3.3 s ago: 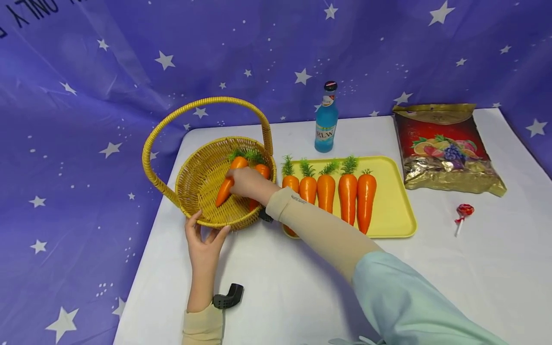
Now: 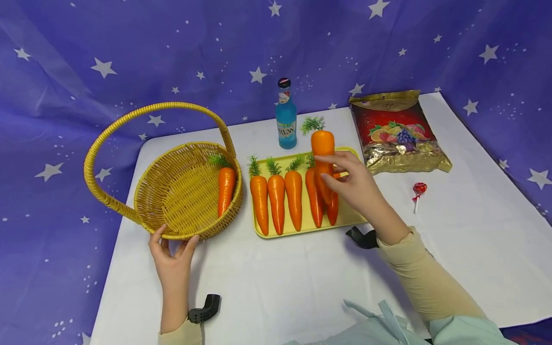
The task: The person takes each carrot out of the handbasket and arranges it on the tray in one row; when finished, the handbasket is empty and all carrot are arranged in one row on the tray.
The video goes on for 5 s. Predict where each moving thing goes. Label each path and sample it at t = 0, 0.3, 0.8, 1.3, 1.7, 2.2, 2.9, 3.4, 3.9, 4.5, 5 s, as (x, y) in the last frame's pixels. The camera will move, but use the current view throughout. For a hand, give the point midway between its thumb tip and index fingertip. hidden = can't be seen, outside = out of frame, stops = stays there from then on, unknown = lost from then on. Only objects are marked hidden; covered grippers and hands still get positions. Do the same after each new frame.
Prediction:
orange carrot with green top: (324, 165) (352, 177) (348, 187) (346, 188) (347, 189) (347, 190) stops
orange carrot with green top: (225, 189) (225, 189) (225, 189) (225, 189) (225, 189) (225, 189) (225, 189) (225, 189) (225, 189) (216, 194) (211, 192)
right hand: (317, 167) (347, 178) (344, 186) (342, 188) (339, 189) (340, 188) (281, 163) (206, 180) (205, 191) (212, 196) (202, 195)

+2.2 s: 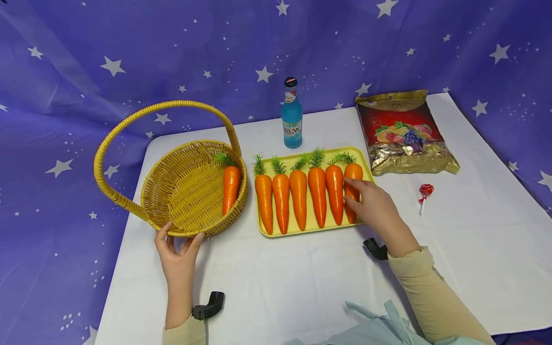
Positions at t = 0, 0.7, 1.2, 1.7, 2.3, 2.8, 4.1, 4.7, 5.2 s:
orange carrot with green top: (230, 188) (230, 188) (230, 188) (230, 188) (222, 192) (217, 191) (225, 170) (322, 166) (376, 179)
right hand: (346, 188) (287, 163) (212, 178) (211, 190) (217, 194) (208, 194) (215, 173) (315, 164) (370, 173)

